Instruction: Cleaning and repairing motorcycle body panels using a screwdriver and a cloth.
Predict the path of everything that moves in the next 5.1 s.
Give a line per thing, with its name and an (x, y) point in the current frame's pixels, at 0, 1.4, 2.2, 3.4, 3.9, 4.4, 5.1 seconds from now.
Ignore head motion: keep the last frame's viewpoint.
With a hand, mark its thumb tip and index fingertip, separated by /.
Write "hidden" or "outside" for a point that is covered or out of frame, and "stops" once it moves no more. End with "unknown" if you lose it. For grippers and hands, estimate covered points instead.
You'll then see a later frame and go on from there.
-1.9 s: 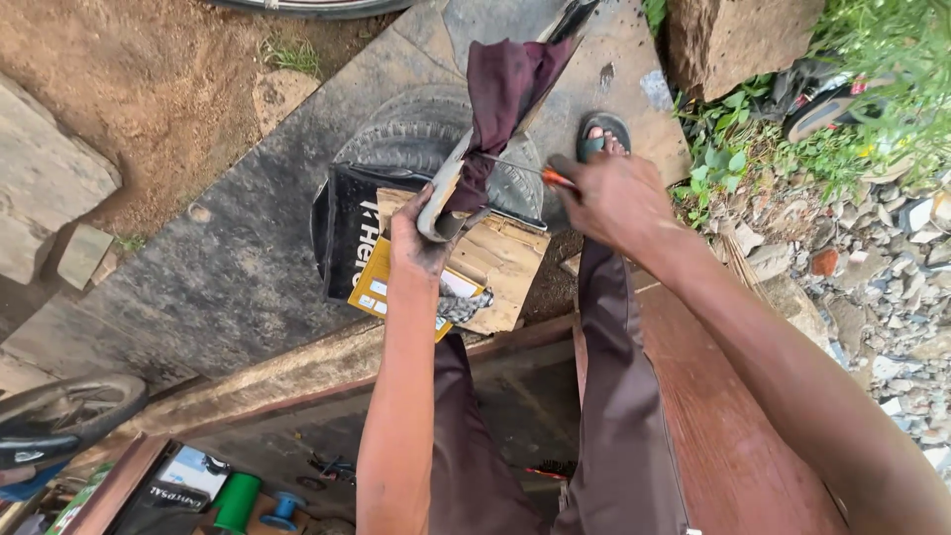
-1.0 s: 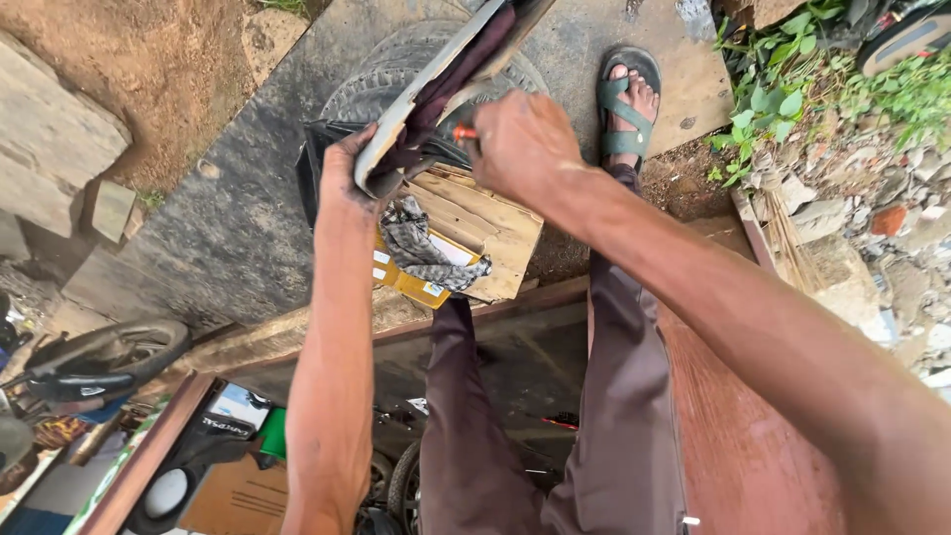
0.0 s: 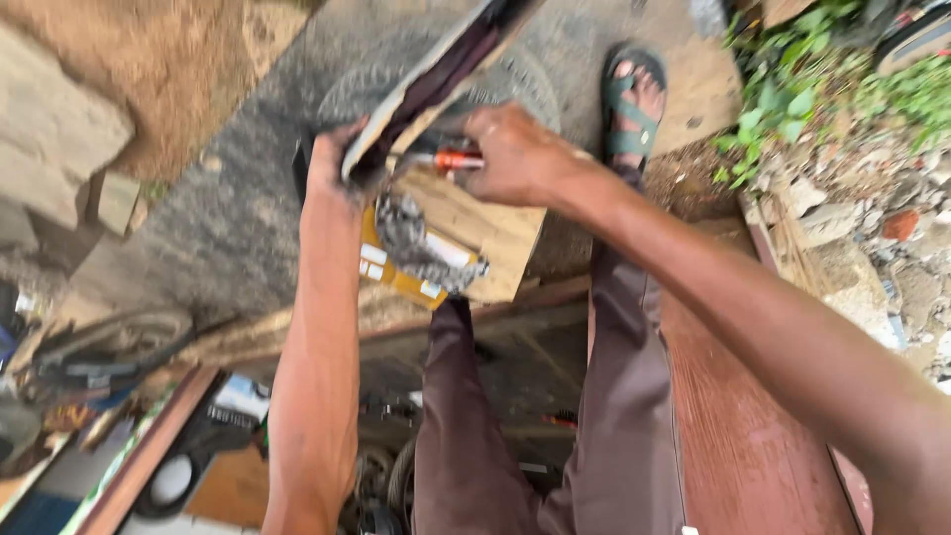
grey metal motorcycle chain guard: (453, 62) (456, 69) (464, 58) (457, 51) (467, 45) (452, 57) (474, 38)
long orange-handled screwdriver: (438, 158) (485, 92) (439, 150) (492, 71) (435, 134) (455, 126) (472, 126)
maroon cloth: (438, 82) (446, 92) (450, 80) (467, 55) (452, 71) (444, 82) (453, 85)
left hand: (363, 118)/(374, 118) (377, 119)/(394, 111) (366, 111)/(380, 109) (370, 103)/(388, 97) (382, 95)/(397, 88) (383, 99)/(398, 89) (400, 99)/(411, 91)
right hand: (470, 181)/(444, 157) (524, 96)/(515, 77) (473, 163)/(466, 153) (515, 77)/(523, 76) (476, 136)/(473, 136) (487, 142)/(484, 140) (495, 137)/(488, 125)

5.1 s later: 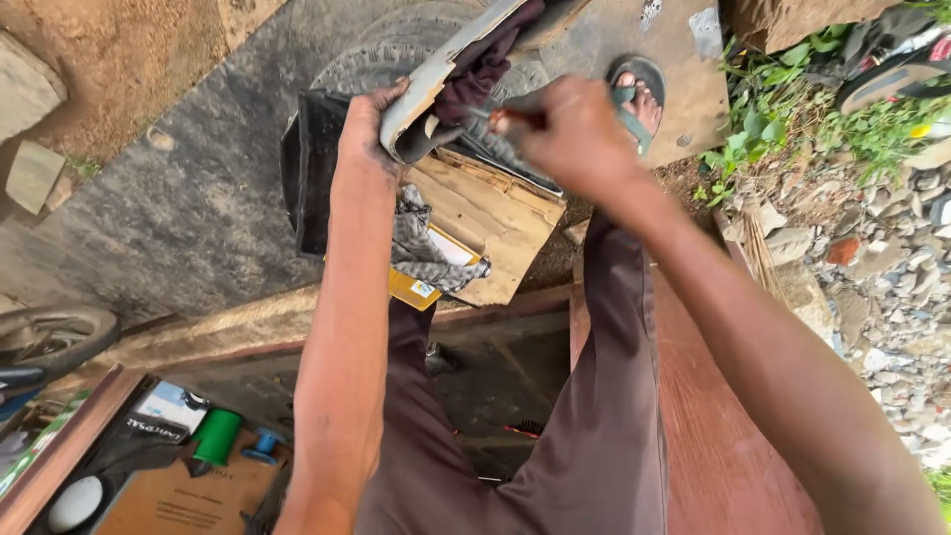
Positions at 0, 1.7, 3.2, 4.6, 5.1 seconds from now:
grey metal motorcycle chain guard: (487, 33) (514, 5) (489, 27) (459, 32) (481, 15)
long orange-handled screwdriver: (493, 117) (510, 67) hidden hidden (517, 69)
maroon cloth: (478, 71) (511, 56) hidden hidden (472, 53)
left hand: (402, 86)/(414, 80) (408, 82)/(423, 80) (393, 83)/(408, 80) (387, 69)/(405, 65) (396, 61)/(415, 60)
right hand: (519, 131)/(509, 119) (510, 88)/(519, 79) (613, 19)/(612, 36) unknown

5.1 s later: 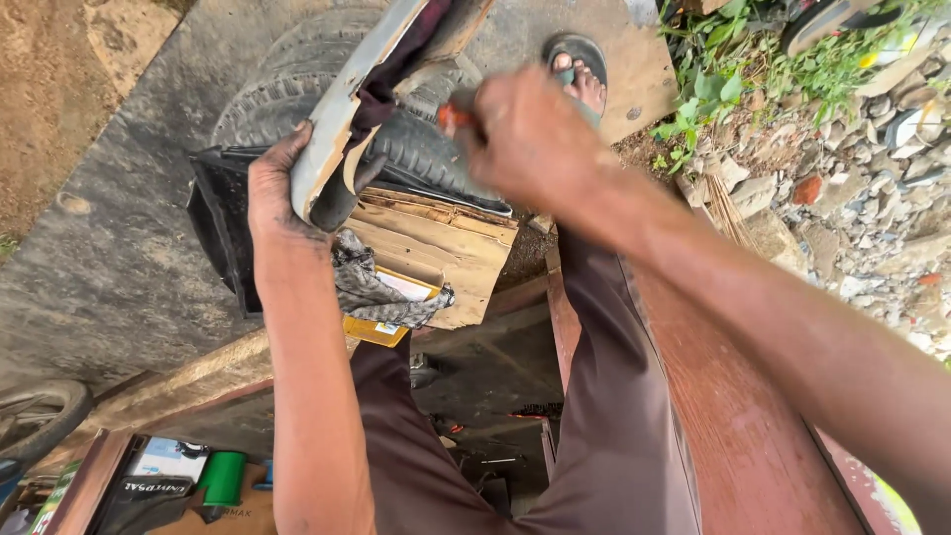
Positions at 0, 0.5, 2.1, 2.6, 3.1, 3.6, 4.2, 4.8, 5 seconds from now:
grey metal motorcycle chain guard: (389, 52) (393, 61) (391, 61) (397, 113) (407, 213) (270, 349) outside outside outside
long orange-handled screwdriver: (443, 114) (563, 22) hidden hidden (852, 309) (785, 376) outside outside outside
maroon cloth: (394, 71) (411, 51) hidden hidden outside stops
left hand: (303, 126)/(325, 116) (315, 131)/(337, 117) (269, 237)/(285, 221) unknown
right hand: (473, 111)/(485, 114) (589, 60)/(609, 70) unknown

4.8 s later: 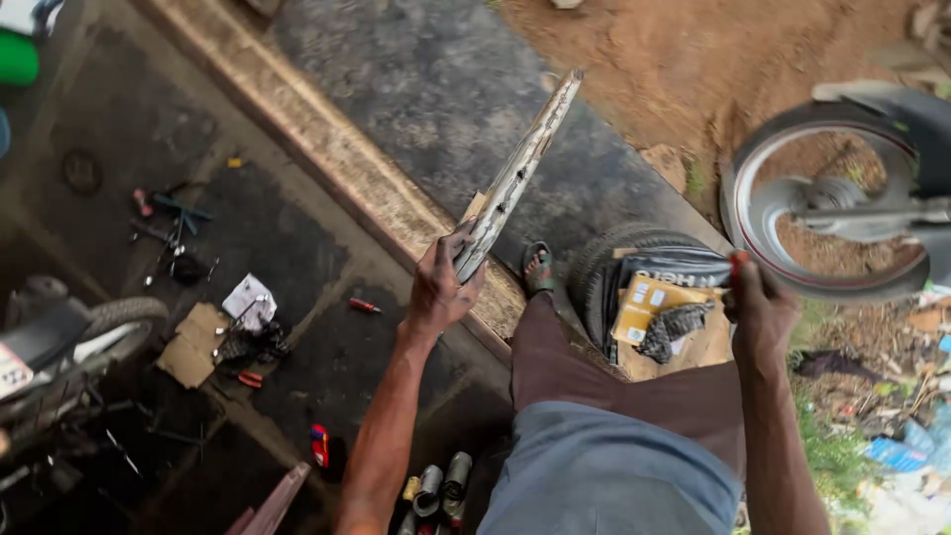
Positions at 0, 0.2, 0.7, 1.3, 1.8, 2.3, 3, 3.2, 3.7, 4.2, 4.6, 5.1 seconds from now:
grey metal motorcycle chain guard: (516, 171) (448, 173) (404, 168) (396, 113) (396, 90) (388, 120) (405, 152) (399, 147) (380, 111) (387, 97) (400, 168) (440, 408)
long orange-handled screwdriver: (737, 262) (530, 226) (453, 204) (573, 81) (474, 112) (435, 120) (457, 86) outside (517, 81) (466, 112) (471, 150) (588, 267)
left hand: (484, 262)/(465, 235) (448, 249)/(426, 231) (426, 230)/(408, 208) (408, 178)/(389, 156) (417, 164)/(398, 135) (419, 179)/(414, 159) (420, 189)/(398, 172) (416, 189)/(397, 176) (402, 167)/(386, 130) (411, 155)/(396, 131) (425, 224)/(405, 206) (473, 462)/(467, 456)
right hand: (743, 268)/(732, 261) (570, 248)/(572, 226) (478, 222)/(476, 202) (602, 99)/(601, 96) (498, 122)/(502, 109) (455, 129)/(459, 126) (480, 109)/(472, 111) (512, 40)/(523, 27) (521, 103)/(516, 97) (492, 144)/(491, 125) (501, 170)/(503, 161) (589, 276)/(604, 274)

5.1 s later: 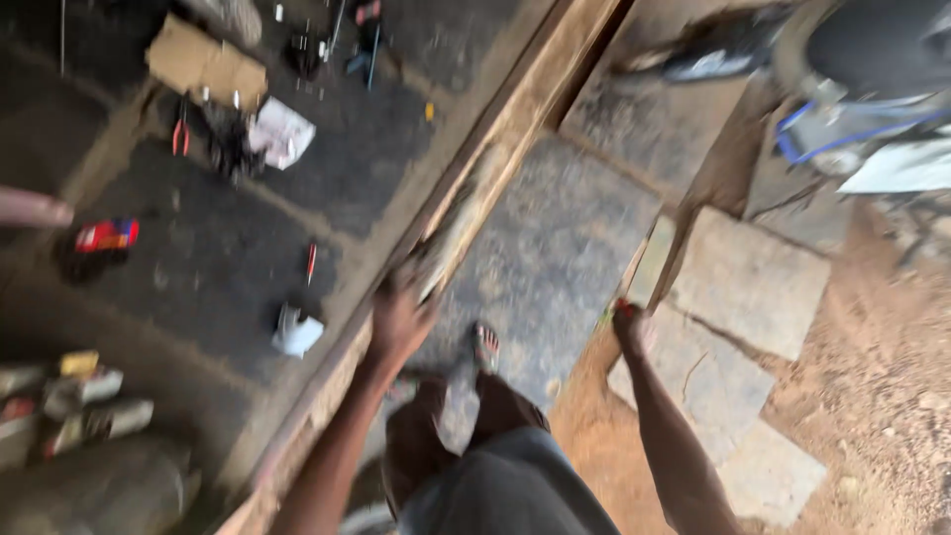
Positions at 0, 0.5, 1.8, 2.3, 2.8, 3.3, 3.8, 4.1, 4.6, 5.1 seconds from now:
grey metal motorcycle chain guard: (455, 226) (374, 435) hidden hidden (501, 255) (500, 308) (546, 378) (555, 376) (570, 341) (594, 310)
long orange-handled screwdriver: (624, 303) (437, 212) (275, 136) (224, 153) (124, 140) (355, 234) (433, 389) (445, 425) (545, 368) (549, 380)
dirty grey rag: hidden hidden (291, 148) (256, 166) (170, 178) (398, 281) (480, 411) (493, 437) (557, 388) (560, 400)
left hand: (421, 298)/(419, 279) (382, 484)/(381, 502) unknown
right hand: (615, 307)/(619, 319) (453, 213)/(459, 210) (290, 128)/(294, 123) (238, 167)/(239, 162) (141, 159)/(142, 148) (381, 252)/(387, 244) (466, 399)/(459, 395) (473, 429)/(474, 427) (551, 369)/(552, 363) (557, 385)/(558, 381)

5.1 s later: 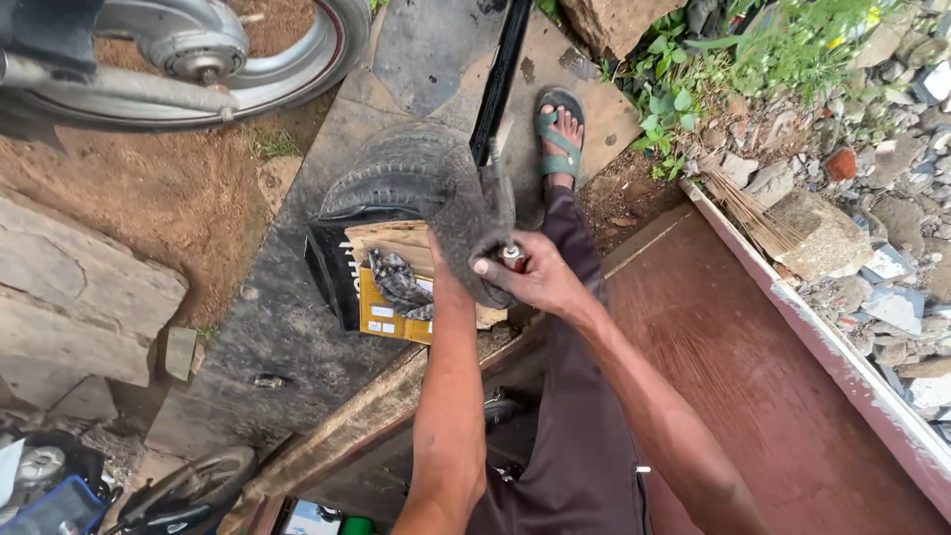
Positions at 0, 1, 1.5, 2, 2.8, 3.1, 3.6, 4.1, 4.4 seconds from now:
grey metal motorcycle chain guard: (490, 119) (501, 111) (490, 117) (477, 133) (475, 146) (478, 148) (471, 149) stops
long orange-handled screwdriver: (505, 238) (532, 202) (503, 207) (477, 212) (495, 196) (503, 189) (509, 177) (502, 164) hidden
dirty grey rag: (473, 215) (475, 184) (473, 166) (464, 157) (479, 169) (479, 174) (480, 153) (483, 155) (481, 146)
left hand: (445, 213)/(465, 197) (450, 202)/(468, 195) (458, 203)/(469, 200) (446, 195)/(458, 197) (447, 197)/(457, 199) (443, 198)/(454, 196) (439, 196)/(448, 195) stops
right hand: (478, 266)/(479, 260) (538, 241)/(559, 215) (530, 173)/(516, 157) (509, 222)/(506, 221) (518, 216)/(509, 214) (516, 192)/(512, 187) (533, 189)/(521, 180) (520, 181)/(516, 160) (515, 181)/(503, 180)

